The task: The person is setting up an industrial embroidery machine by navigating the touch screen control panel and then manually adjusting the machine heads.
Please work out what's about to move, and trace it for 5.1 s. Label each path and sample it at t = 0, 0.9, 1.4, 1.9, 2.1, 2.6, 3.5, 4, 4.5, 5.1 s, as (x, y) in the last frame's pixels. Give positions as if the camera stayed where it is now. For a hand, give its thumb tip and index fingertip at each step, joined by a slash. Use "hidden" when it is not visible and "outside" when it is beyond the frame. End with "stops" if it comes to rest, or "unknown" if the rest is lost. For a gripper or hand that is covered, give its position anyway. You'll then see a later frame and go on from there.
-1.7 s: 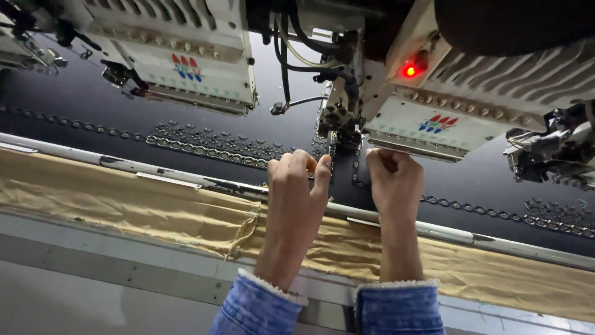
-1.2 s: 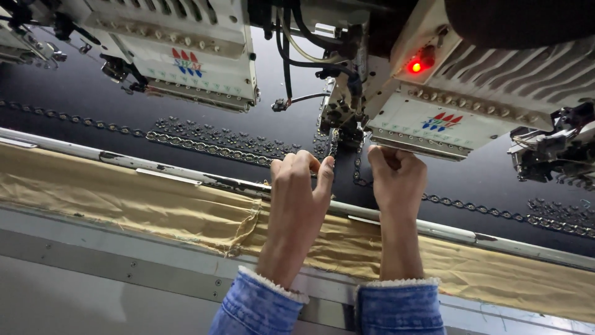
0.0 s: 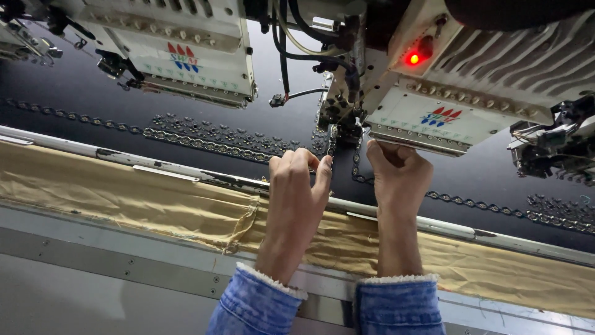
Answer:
left hand: (329, 158)/(321, 173) (328, 158)/(320, 173) (328, 160)/(320, 172) (339, 161)/(341, 152) (347, 159)/(360, 133) (350, 158)/(361, 127) (349, 155)/(361, 126) (350, 156)/(360, 127) (348, 157)/(360, 126) (347, 162)/(357, 129)

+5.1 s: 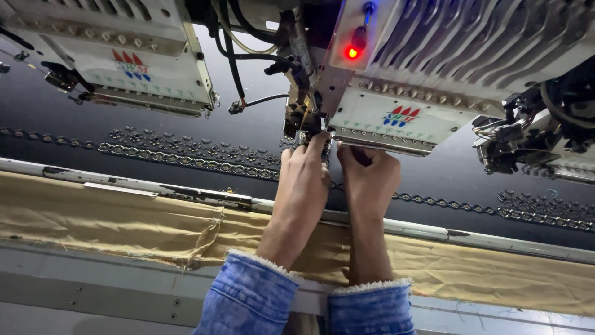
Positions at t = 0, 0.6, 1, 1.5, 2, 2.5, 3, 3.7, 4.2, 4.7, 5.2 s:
thin gold embroidery thread: (330, 137) (331, 138) (331, 140) (330, 138) (330, 139) (329, 150) (219, 156) (273, 156) (297, 157) (305, 168) (324, 208)
left hand: (318, 168)/(326, 135) (325, 166)/(329, 133) (326, 152)/(329, 144) (328, 148)/(324, 140) (325, 152)/(325, 148) (331, 160)/(325, 154) (181, 134)/(188, 153) (263, 162)/(266, 158) (285, 164)/(292, 160) (298, 175)/(305, 167) (315, 228)/(327, 220)
right hand: (346, 147)/(349, 146) (349, 145)/(346, 149) (349, 144)/(343, 157) (345, 146)/(347, 154) (344, 144)/(344, 156) (351, 166)/(336, 149) (338, 190)/(342, 141) (353, 184)/(340, 142) (354, 170)/(336, 146) (353, 168)/(335, 144) (353, 176)/(340, 148)

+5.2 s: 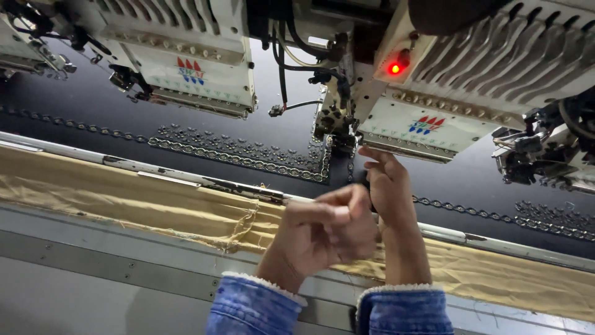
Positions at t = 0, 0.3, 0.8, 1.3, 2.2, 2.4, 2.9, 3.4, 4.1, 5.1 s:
thin gold embroidery thread: (357, 200) (384, 265) (356, 227) (341, 221) hidden hidden hidden hidden hidden hidden
left hand: (349, 217)/(359, 211) (365, 270)/(381, 273) (351, 232)/(352, 231) (335, 227)/(333, 223) unknown
right hand: (375, 177)/(363, 151) (360, 168)/(372, 193) (379, 143)/(368, 137) (356, 199)/(346, 175) unknown

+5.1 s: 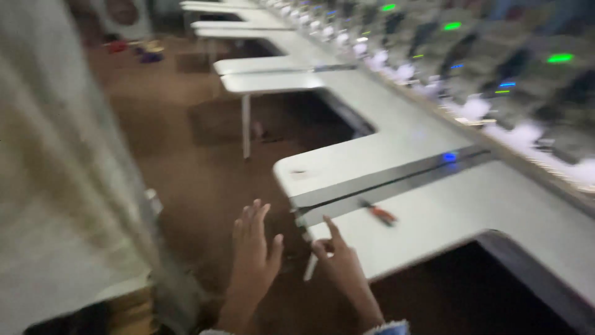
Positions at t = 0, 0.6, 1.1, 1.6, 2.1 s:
left hand: (278, 235)/(268, 207) outside outside outside outside
right hand: (316, 245)/(325, 217) outside outside outside outside

